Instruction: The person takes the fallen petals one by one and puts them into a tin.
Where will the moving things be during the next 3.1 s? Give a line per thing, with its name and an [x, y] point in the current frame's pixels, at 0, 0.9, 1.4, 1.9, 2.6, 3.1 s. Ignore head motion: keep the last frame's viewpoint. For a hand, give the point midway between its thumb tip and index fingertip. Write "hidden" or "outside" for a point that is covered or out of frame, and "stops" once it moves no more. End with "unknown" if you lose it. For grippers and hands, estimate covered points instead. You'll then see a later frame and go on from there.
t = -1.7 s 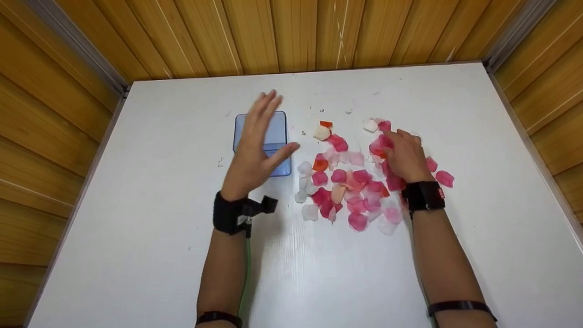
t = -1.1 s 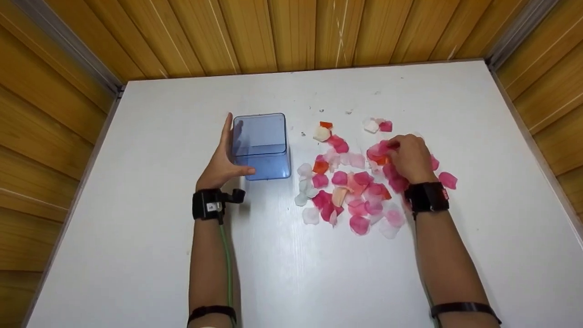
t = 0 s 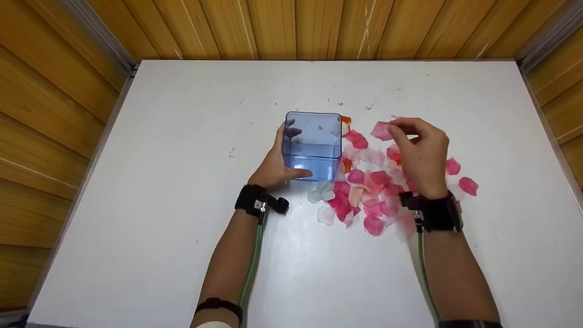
pink petal: [382, 130] [323, 167] stops
whitish pink petal: hidden hidden [437, 139] [432, 145] [431, 133] [367, 128]
right hand: [392, 126] [384, 126] [440, 144] [440, 148] [437, 141] [385, 133]

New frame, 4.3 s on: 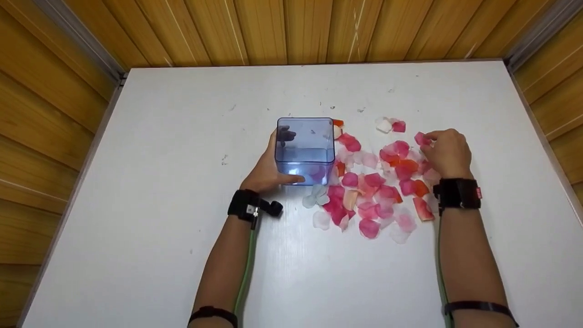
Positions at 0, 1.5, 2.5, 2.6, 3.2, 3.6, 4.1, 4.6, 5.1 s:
bright pink petal: [423, 139] [379, 128] [315, 174] [315, 174] [315, 174] [315, 174] [315, 174] hidden hidden
deep pink oval petal: [466, 182] [466, 182] [466, 182] [466, 182] [466, 181] [455, 170] [352, 141] [312, 174] [312, 174]
right hand: [426, 144] [385, 131] [381, 140] [412, 140] [476, 181] [467, 169] [369, 136] [326, 149] [427, 140]

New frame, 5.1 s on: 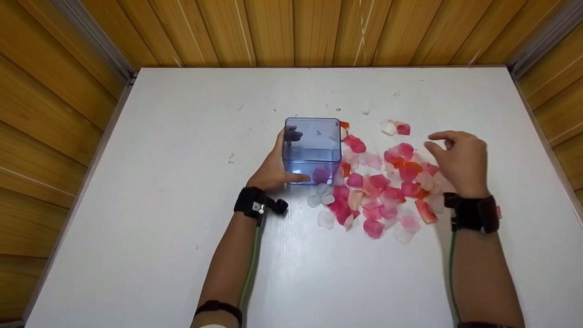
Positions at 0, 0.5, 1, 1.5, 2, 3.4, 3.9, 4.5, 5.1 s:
rose pink petal: [447, 169] [447, 169] [448, 163] [390, 138] [323, 147] hidden hidden hidden hidden
small rose pink petal: [431, 169] [431, 169] [431, 169] [431, 169] [431, 169] [434, 168] [430, 146] [329, 147] hidden
right hand: [432, 142] [458, 169] [457, 161] [402, 135] [335, 146] [443, 167] [436, 147] [340, 148] [373, 140]

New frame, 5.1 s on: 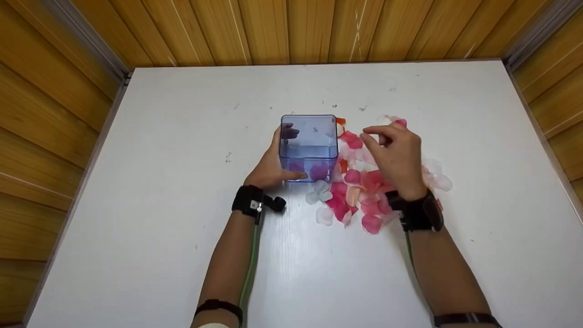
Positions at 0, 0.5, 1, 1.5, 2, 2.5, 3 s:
right hand: [369, 136] [418, 146] [419, 156] [423, 151] [421, 156] [418, 149] [414, 153]

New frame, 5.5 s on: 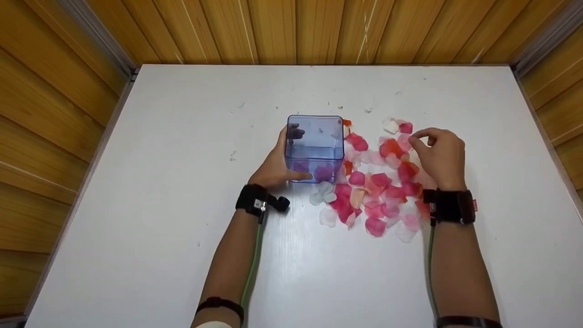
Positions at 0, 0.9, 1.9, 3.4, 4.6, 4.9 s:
round pink petal: [404, 142] [378, 139] stops
orange petal: [391, 149] [375, 168] stops
light pink petal: hidden hidden [386, 150] [325, 146] [326, 154] [326, 154]
right hand: [416, 140] [393, 141] [388, 147] [333, 151] [434, 181] [432, 170]

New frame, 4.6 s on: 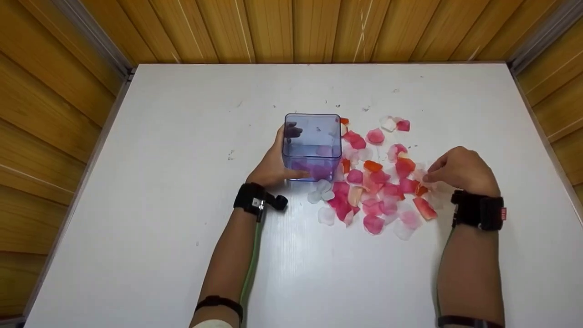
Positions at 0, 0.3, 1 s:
pale peach petal: [420, 175] [418, 168] [369, 119]
right hand: [431, 178] [429, 168] [385, 125]

